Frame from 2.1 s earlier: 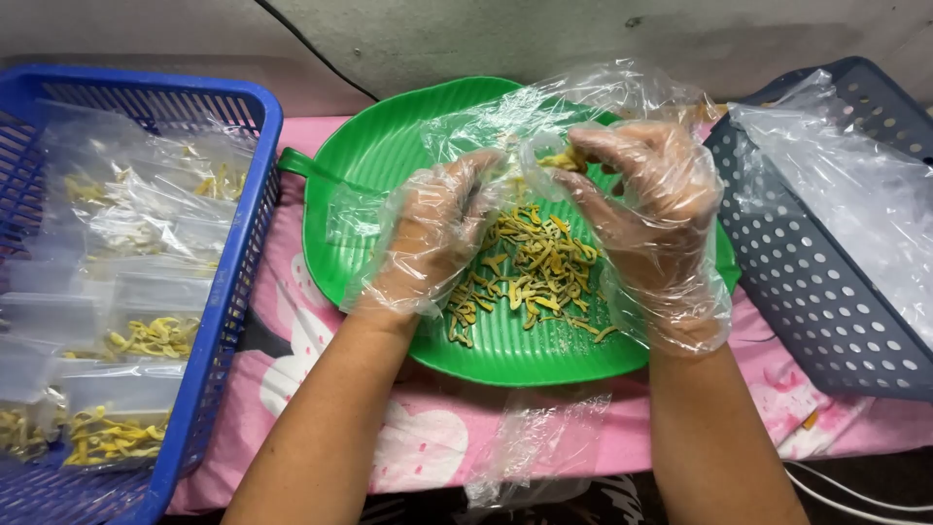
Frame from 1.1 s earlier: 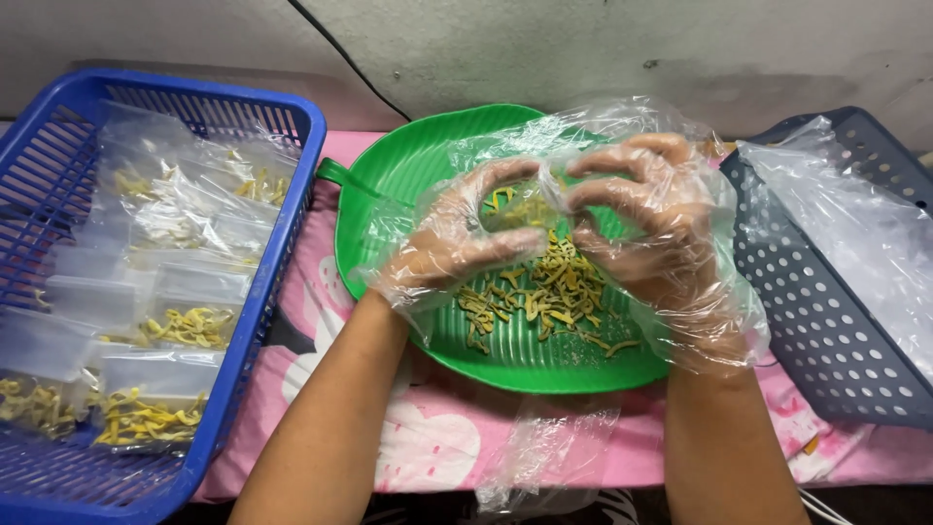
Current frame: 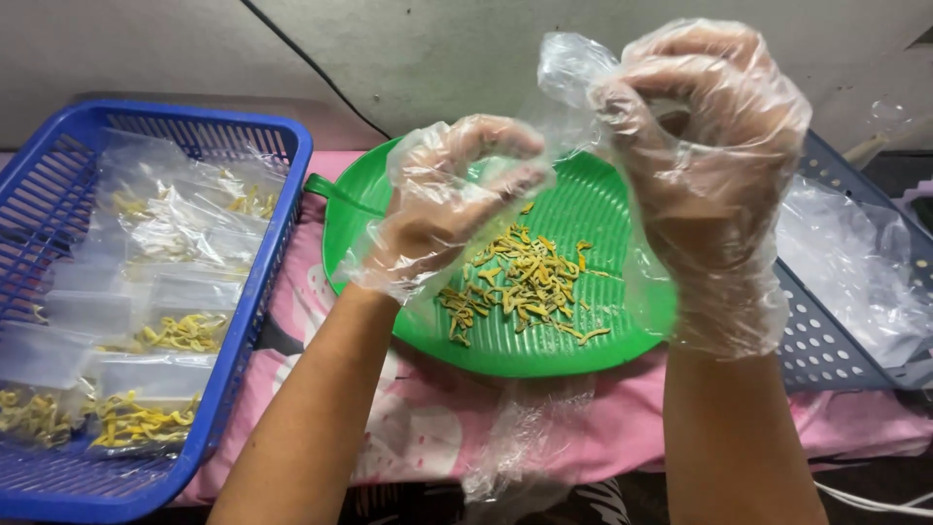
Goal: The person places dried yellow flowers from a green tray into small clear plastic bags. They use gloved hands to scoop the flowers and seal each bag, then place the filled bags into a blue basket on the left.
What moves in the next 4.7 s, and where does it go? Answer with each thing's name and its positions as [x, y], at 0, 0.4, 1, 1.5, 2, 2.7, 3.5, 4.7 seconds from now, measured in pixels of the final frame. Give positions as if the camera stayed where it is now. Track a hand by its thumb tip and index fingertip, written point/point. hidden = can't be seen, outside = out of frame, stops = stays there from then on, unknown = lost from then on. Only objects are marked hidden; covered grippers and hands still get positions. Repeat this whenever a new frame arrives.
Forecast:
small clear plastic bag: [551, 124] [478, 130] [488, 147] [502, 164] [508, 165] [493, 188] [485, 219] [511, 269]
pinch of dried yellow flowers: hidden hidden [516, 232] [554, 174] [554, 126] hidden hidden hidden
left hand: [544, 175]/[535, 155] [484, 78]/[485, 82] [475, 165]/[470, 162] [479, 180]/[483, 179] [483, 185]/[483, 185] [497, 213]/[503, 169] [485, 186]/[498, 158] [485, 178]/[485, 179]
right hand: [608, 77]/[618, 85] [568, 116]/[569, 106] [507, 231]/[509, 229] [551, 177]/[557, 173] [563, 123]/[567, 125] [518, 172]/[513, 170] [496, 220]/[476, 192] [627, 332]/[598, 316]

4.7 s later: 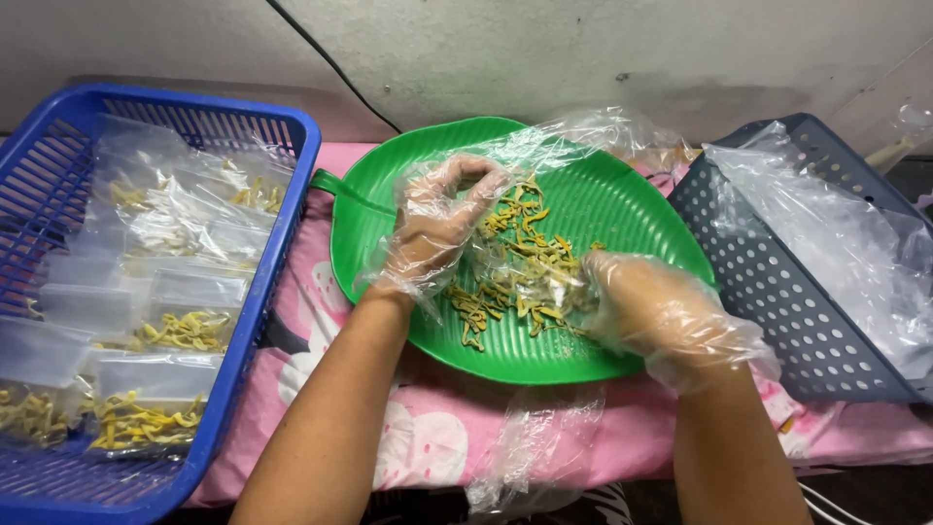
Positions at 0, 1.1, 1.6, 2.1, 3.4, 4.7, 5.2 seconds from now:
small clear plastic bag: [528, 274] [555, 132] [515, 166] [512, 176] [556, 178] [565, 183] [541, 155]
left hand: [500, 179]/[499, 179] [512, 233]/[519, 223] [496, 220]/[493, 196] [517, 237]/[514, 198] [472, 243]/[478, 245] [502, 226]/[490, 233] [454, 160]/[468, 155]
right hand: [654, 345]/[621, 326] [684, 70]/outside [527, 199]/[527, 189] [496, 243]/[503, 199] [583, 159]/[667, 113] [657, 122]/[676, 141] [686, 123]/[695, 131]

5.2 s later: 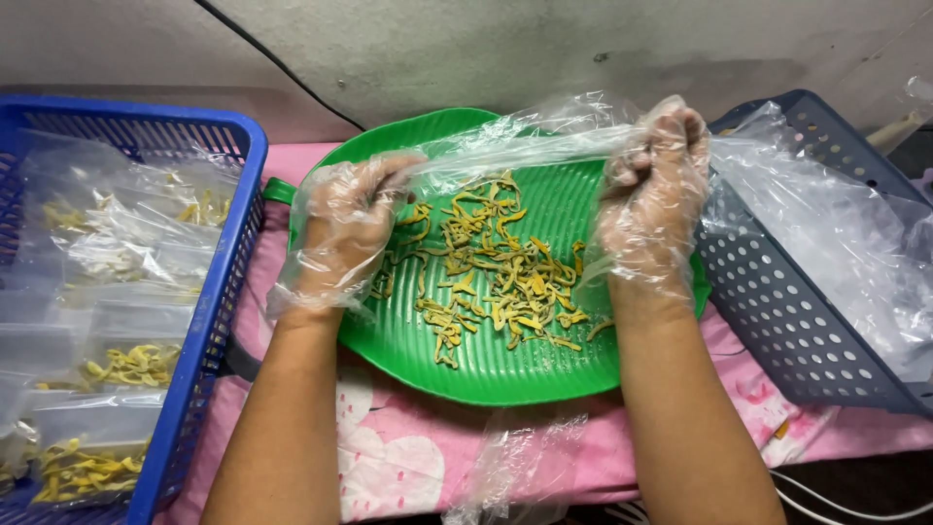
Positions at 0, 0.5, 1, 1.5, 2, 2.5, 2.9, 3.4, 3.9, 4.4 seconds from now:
small clear plastic bag: [503, 153] [490, 139] [437, 158] [429, 164] [454, 173] [449, 173] [439, 174] [436, 169] [436, 162] [439, 161]
pinch of dried yellow flowers: hidden hidden hidden hidden hidden hidden hidden hidden [481, 247] [501, 186]
left hand: [406, 163]/[422, 156] [363, 141]/[362, 113] [469, 190]/[452, 169] [431, 181]/[440, 166] [439, 197]/[448, 190] [449, 186]/[454, 197] [462, 200]/[454, 194] [481, 224]/[464, 223] [462, 213]/[451, 215] [450, 202]/[445, 205]
right hand: [666, 110]/[676, 120] [674, 114]/[690, 101] [478, 182]/[507, 137] [497, 172]/[495, 135] [537, 209]/[528, 195] [510, 198]/[481, 177] [481, 187]/[465, 205] [479, 178]/[477, 174] [480, 266]/[481, 260] [493, 187]/[505, 179]

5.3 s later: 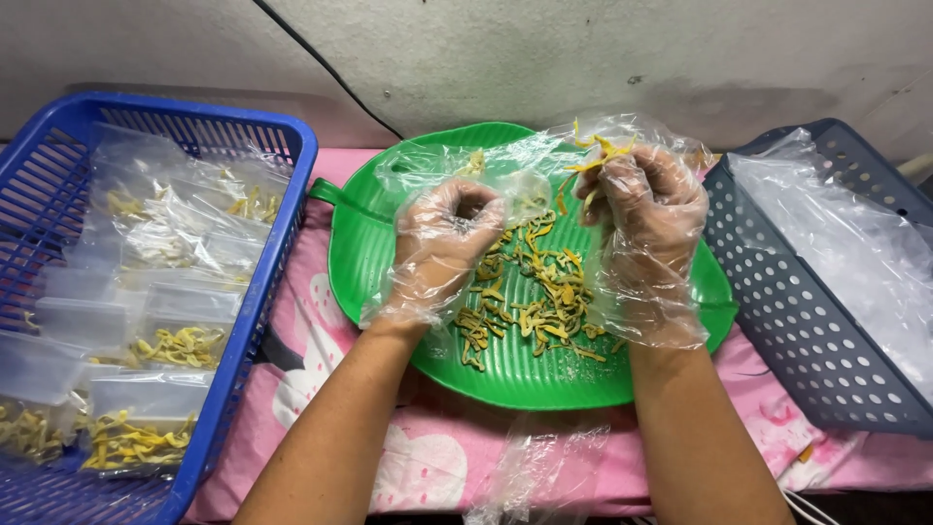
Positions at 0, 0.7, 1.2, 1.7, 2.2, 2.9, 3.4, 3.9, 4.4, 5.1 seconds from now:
pinch of dried yellow flowers: [598, 156] [608, 149] [607, 149] [604, 151] [593, 153] [534, 187] [535, 203] [524, 198] [514, 213] [531, 195]
left hand: [493, 204]/[495, 207] [534, 225]/[522, 215] [533, 232]/[522, 219] [532, 233]/[524, 223] [525, 222]/[517, 214] [515, 202]/[505, 195] [524, 211]/[520, 202] [509, 199]/[509, 198] [511, 193]/[508, 186] [507, 196]/[509, 195]
right hand: [612, 154]/[612, 155] [618, 154]/[614, 156] [614, 154]/[610, 154] [609, 158]/[603, 156] [600, 155]/[595, 156] [547, 177]/[559, 158] [567, 195]/[563, 203] [537, 193]/[535, 181] [541, 185]/[548, 162] [558, 183]/[555, 178]

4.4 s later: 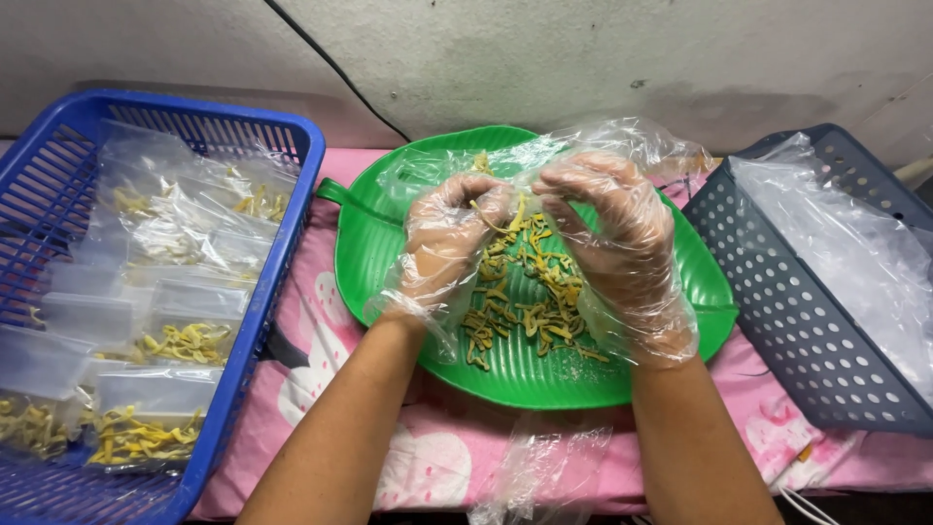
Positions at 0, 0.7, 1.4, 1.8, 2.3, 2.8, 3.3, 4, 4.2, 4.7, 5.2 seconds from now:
small clear plastic bag: [496, 175] [505, 177] [509, 175] [522, 164] [594, 111] [633, 166] [594, 156] [563, 124] [594, 124] [581, 157] [557, 199]
pinch of dried yellow flowers: [519, 213] [536, 195] [539, 180] [541, 171] [617, 110] [592, 211] hidden hidden hidden hidden hidden
left hand: [514, 194]/[511, 187] [511, 196]/[513, 195] [526, 190]/[524, 184] [461, 160]/[468, 154] [530, 214]/[476, 131] [543, 257]/[522, 256] [551, 259]/[558, 198] [466, 172]/[469, 140] [477, 176]/[479, 146] [545, 234]/[547, 240] [540, 232]/[518, 247]
right hand: [545, 185]/[553, 162] [562, 184]/[559, 178] [518, 222]/[536, 202] [583, 140]/[569, 131] outside/[754, 14] [890, 31]/[877, 39] [771, 130]/outside [555, 133]/[566, 144] [600, 125]/[604, 154] [614, 112]/[612, 120] [556, 142]/[562, 149]

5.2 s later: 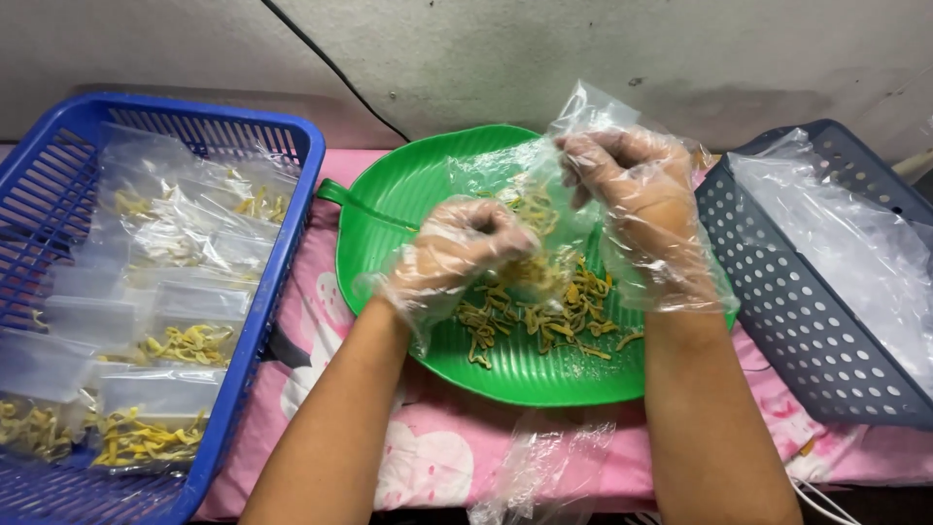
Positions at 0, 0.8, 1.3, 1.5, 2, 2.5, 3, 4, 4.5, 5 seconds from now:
small clear plastic bag: [557, 197] [558, 194] [549, 194] [539, 167] [520, 186] [549, 177] [557, 162] [510, 175] [516, 151] [618, 187]
left hand: [540, 230]/[519, 245] [540, 260]/[533, 201] [525, 221]/[537, 228] [512, 186]/[525, 186] [526, 226]/[531, 211] [525, 229]/[524, 221] [503, 203]/[506, 207] [522, 198]/[517, 125] [447, 7]/[440, 17] [522, 156]/[529, 134]
right hand: [555, 139]/[562, 146] [577, 162]/[562, 159] [616, 135]/[597, 116] [529, 196]/[509, 176] [498, 204]/[491, 180] [646, 119]/[617, 86] [580, 162]/[620, 83] [585, 181]/[576, 135] [535, 195]/[530, 157] [650, 157]/[640, 116]

